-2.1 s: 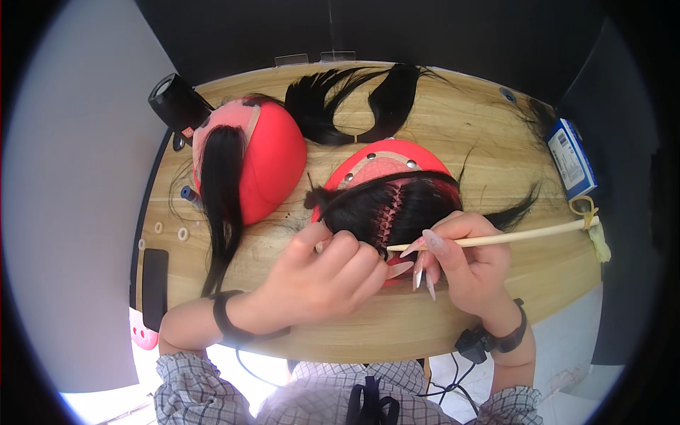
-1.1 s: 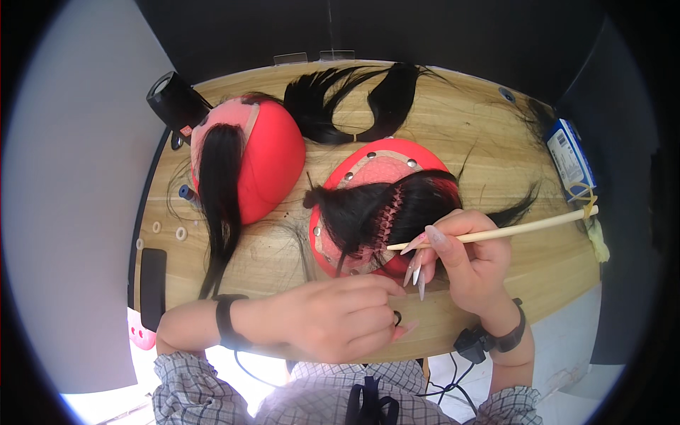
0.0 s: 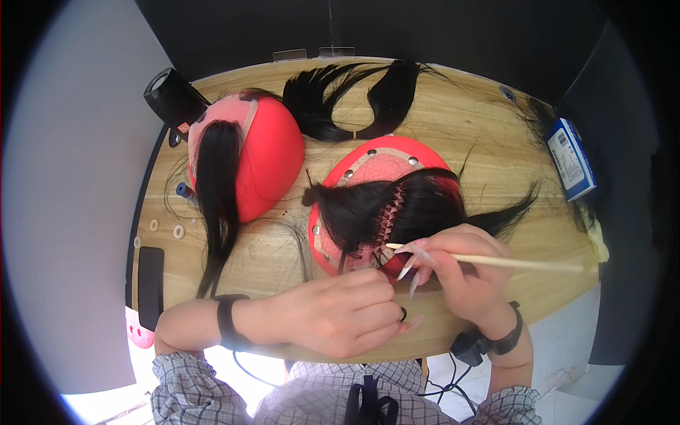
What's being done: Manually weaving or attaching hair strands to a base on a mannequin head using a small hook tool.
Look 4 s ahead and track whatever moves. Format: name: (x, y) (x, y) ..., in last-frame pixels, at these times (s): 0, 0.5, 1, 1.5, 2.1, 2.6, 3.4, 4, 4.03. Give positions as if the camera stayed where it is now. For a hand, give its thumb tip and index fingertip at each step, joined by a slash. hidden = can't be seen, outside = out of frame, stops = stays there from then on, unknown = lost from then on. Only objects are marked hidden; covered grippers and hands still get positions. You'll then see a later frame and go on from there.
wooden-handled hook tool: (487, 260) (487, 274) (492, 250) (491, 243) (491, 253) (492, 240) (497, 243) (509, 248) (514, 245)
thin lock of black hair: (343, 261) (343, 262) (343, 265) (361, 277) stops
left hand: (398, 316)/(379, 318) (399, 319)/(380, 320) (402, 323)/(377, 324) (394, 366)/(390, 359) (401, 370)/(377, 367) (402, 367)/(382, 365) (402, 365)/(385, 359) (395, 371)/(391, 363) (395, 371)/(392, 363)
right hand: (418, 256)/(417, 244) (422, 262)/(420, 250) (446, 247)/(433, 245) (464, 237)/(439, 243) (453, 255)/(434, 268) (463, 246)/(448, 258) (466, 253)/(457, 257) (504, 246)/(455, 250) (516, 247)/(458, 251)

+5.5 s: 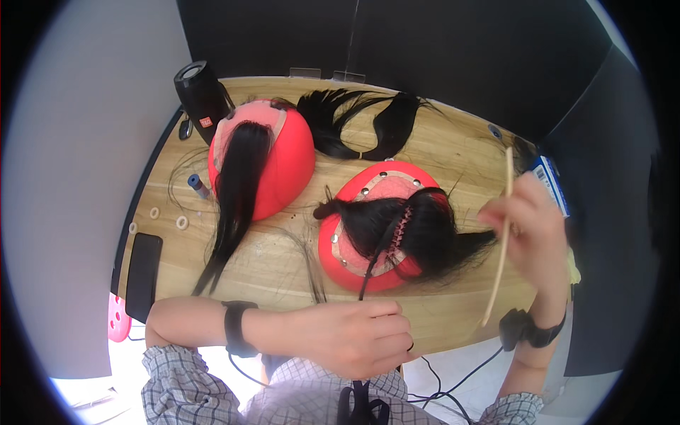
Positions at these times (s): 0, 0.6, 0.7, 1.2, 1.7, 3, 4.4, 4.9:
wooden-handled hook tool: (506, 236) (555, 187) (553, 189) (498, 204) (532, 175) (554, 181) (499, 244) (480, 217)
thin lock of black hair: (370, 270) (430, 190) (403, 171) (414, 169) (421, 126) (330, 184) (309, 210) (309, 210)
left hand: (395, 354)/(394, 344) (415, 164)/(390, 199) (419, 132)/(397, 176) (425, 120)/(410, 171) (298, 34)/(299, 122) (350, 55)/(356, 139) (397, 307)/(386, 292) (383, 307)/(366, 293)
right hand: (489, 219)/(498, 212) (541, 143)/(528, 148) (523, 139)/(516, 116) (445, 149)/(441, 110) (488, 141)/(483, 130) (537, 136)/(540, 126) (512, 209)/(441, 226) (425, 231)/(420, 241)

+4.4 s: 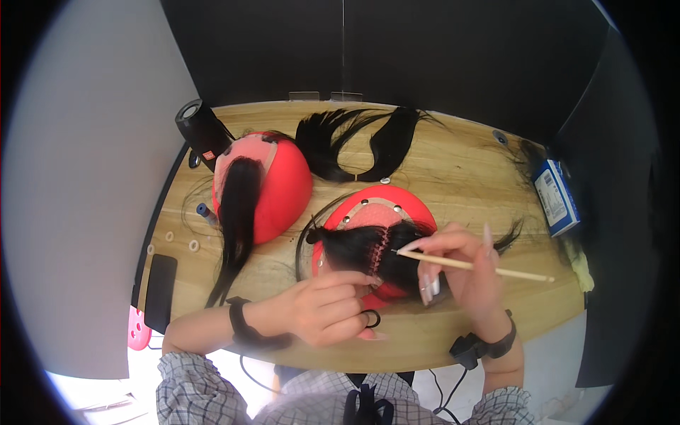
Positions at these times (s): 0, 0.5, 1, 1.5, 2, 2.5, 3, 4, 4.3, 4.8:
wooden-handled hook tool: (475, 268) (453, 241) (459, 242) (466, 259) (461, 270) (462, 270) (464, 272) (462, 251) (463, 245) (452, 229)
left hand: (379, 325)/(366, 311) (367, 324)/(351, 311) (361, 322)/(353, 311) stops
right hand: (489, 231)/(415, 250) (395, 257)/(392, 266) (399, 261)/(396, 263) (396, 271)/(398, 270) (394, 276)/(397, 273) (394, 275)/(397, 272) (396, 276)/(395, 272) (397, 266)/(399, 266) (399, 265)/(399, 263) (406, 247)/(388, 252)

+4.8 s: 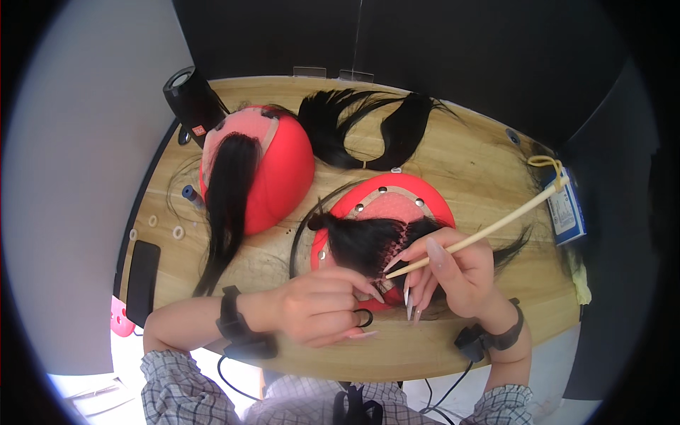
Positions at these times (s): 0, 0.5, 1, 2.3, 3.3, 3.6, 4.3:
wooden-handled hook tool: (478, 236) (474, 227) (466, 216) (465, 213) stops
left hand: (366, 330)/(353, 317) (361, 324)/(354, 317) (366, 358)/(350, 347) (367, 337)/(350, 325) (348, 296)/(343, 298) (347, 304)/(345, 297) (386, 338)/(363, 341)
right hand: (426, 253)/(403, 256) (429, 242)/(406, 259) (424, 242)/(405, 254) (419, 240)/(405, 256) stops

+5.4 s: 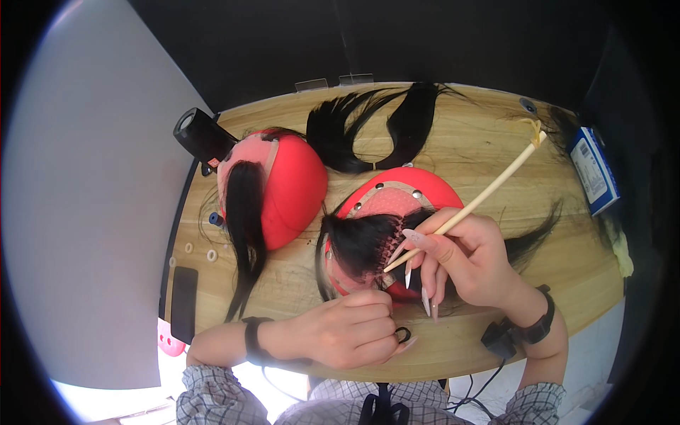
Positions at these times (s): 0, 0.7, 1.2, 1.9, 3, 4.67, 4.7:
wooden-handled hook tool: (469, 208) (472, 219) (472, 212) (478, 231) (485, 225) (452, 274) (448, 275)
left hand: (396, 335)/(384, 336) (398, 330)/(387, 331) (401, 336)/(388, 339) (405, 370)/(389, 366) (410, 370)/(395, 366) (401, 378)/(393, 371) (401, 378)/(393, 371)
right hand: (425, 242)/(406, 245) (429, 243)/(410, 244) (436, 235)/(416, 243) (437, 258)/(420, 270) (430, 260)/(445, 268) (435, 279)/(425, 260) (433, 278)/(425, 257)

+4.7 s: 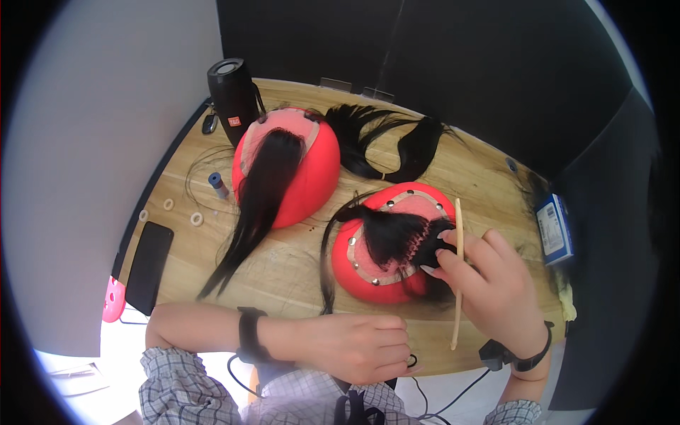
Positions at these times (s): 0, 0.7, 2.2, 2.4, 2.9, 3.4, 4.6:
wooden-handled hook tool: (459, 273) (482, 284) (489, 303) (510, 287) (520, 297) (458, 284) (501, 293)
left hand: (395, 368)/(388, 361) (412, 318)/(392, 320) (395, 346)/(395, 343) (392, 322)/(388, 319) (395, 318)/(381, 316) (385, 323)/(378, 319) (379, 333)/(377, 327)
right hand: (442, 276)/(447, 255) (466, 269)/(456, 267) (465, 290)/(467, 288) (496, 264)/(490, 269) (487, 272)/(494, 263) (423, 281)/(423, 257) (460, 292)/(485, 233)

